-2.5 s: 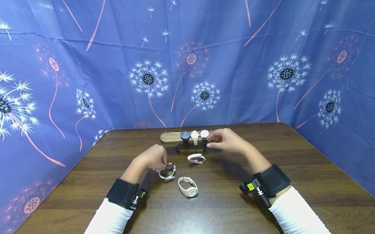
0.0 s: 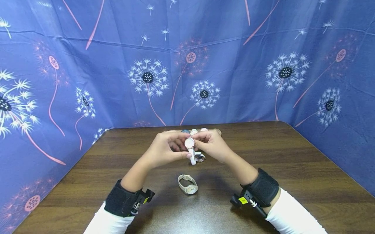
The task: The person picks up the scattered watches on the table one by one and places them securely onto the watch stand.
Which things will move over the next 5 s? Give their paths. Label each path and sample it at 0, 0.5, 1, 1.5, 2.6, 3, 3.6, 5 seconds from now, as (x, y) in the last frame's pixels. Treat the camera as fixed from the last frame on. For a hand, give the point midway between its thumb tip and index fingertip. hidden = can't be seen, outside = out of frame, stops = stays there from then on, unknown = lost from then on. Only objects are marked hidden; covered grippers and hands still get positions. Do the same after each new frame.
rose-gold watch with thin pale strap: (190, 146) (189, 147) (186, 147) (179, 140) (154, 136) (157, 135) (161, 136) (173, 136)
left hand: (193, 147) (194, 149) (191, 148) (183, 142) (157, 136) (160, 135) (165, 137) (177, 137)
right hand: (193, 142) (192, 144) (192, 142) (201, 134) (223, 132) (219, 134) stops

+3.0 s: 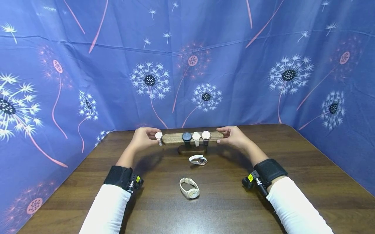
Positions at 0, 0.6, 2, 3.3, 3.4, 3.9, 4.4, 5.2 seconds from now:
rose-gold watch with thin pale strap: (159, 137) (162, 139) (175, 139) stops
left hand: (162, 138) (166, 140) (178, 140) (182, 140) (182, 140) (173, 140) (171, 149) (173, 153)
right hand: (221, 137) (221, 137) (221, 138) (222, 137) (221, 136) (217, 138) (212, 159) (208, 162)

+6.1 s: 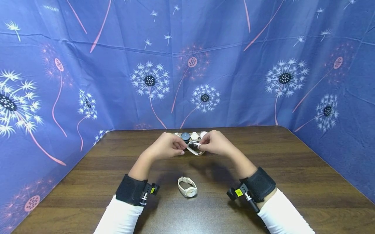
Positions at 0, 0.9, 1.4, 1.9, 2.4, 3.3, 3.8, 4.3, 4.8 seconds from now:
gold-rimmed watch with white strap: (195, 148) (196, 138) (195, 130) (196, 131) (198, 129) (224, 118) (228, 131) (222, 135) (219, 136)
left hand: (188, 152) (196, 142) (196, 137) (197, 138) (197, 136) (177, 128) (170, 136) stops
right hand: (203, 149) (202, 129) (196, 131) (198, 132) (200, 129) (227, 117) (231, 130) (224, 135) (222, 136)

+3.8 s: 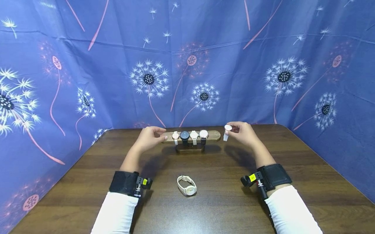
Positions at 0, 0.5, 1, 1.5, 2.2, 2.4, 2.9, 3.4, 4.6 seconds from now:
gold-rimmed watch with white strap: (227, 129) (221, 133) (219, 135) (219, 135) (217, 135) stops
right hand: (230, 129) (223, 134) (221, 135) (220, 135) (219, 135) (218, 136) (216, 136) (216, 137) (220, 132)

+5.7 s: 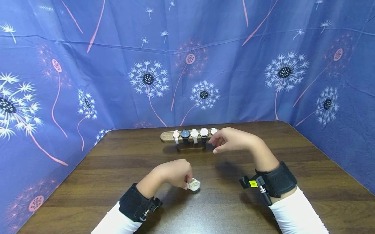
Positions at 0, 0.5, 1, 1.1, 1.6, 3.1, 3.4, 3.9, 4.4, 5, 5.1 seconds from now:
chunky cream watch: (193, 185) (195, 149) (194, 141) (194, 140) (193, 142) (171, 132) (161, 132) (155, 135) (162, 136) stops
left hand: (189, 188) (194, 159) (196, 150) (196, 151) (197, 143) (176, 133) (166, 134) (159, 136) (166, 137) stops
right hand: (216, 149) (209, 143) (198, 134) (199, 134) (196, 137) (224, 126) (223, 132) (221, 135) stops

